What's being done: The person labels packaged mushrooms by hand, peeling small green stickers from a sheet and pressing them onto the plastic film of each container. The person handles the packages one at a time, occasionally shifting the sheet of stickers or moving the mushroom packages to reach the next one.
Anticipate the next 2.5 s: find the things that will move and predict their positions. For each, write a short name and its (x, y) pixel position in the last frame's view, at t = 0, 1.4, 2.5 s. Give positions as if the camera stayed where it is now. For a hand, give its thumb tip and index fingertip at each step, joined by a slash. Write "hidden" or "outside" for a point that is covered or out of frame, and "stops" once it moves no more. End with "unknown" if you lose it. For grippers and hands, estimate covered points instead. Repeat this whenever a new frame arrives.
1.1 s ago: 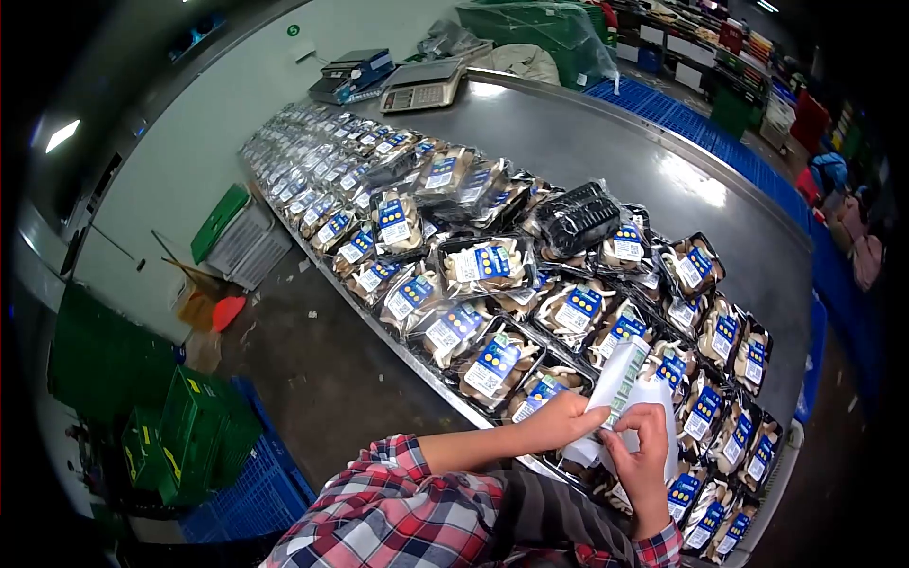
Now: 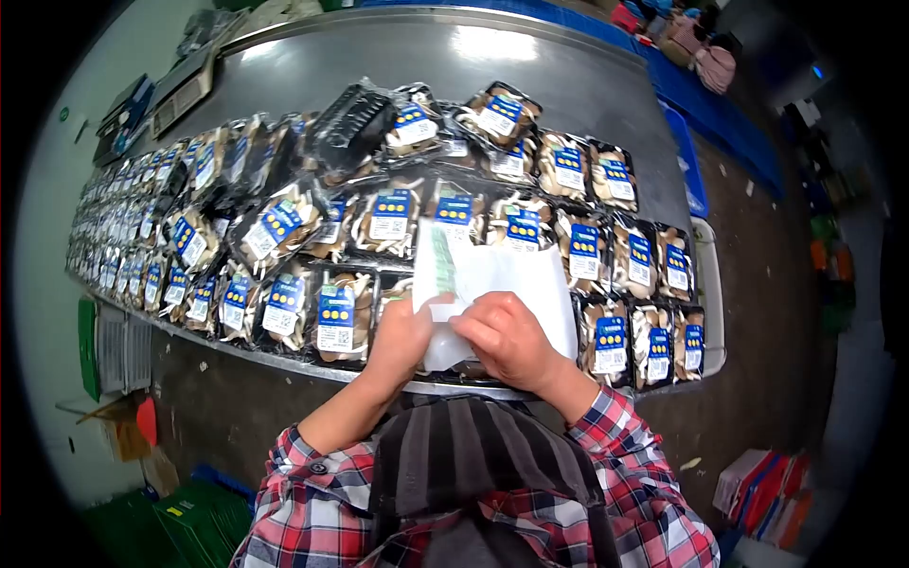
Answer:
white sheet of green stickers: (490, 295) (434, 238) (479, 296)
left hand: (438, 296)/(447, 305) (421, 289)/(420, 271) (421, 291)/(431, 301)
right hand: (470, 337)/(454, 321) (593, 206)/(604, 191) (450, 320)/(451, 306)

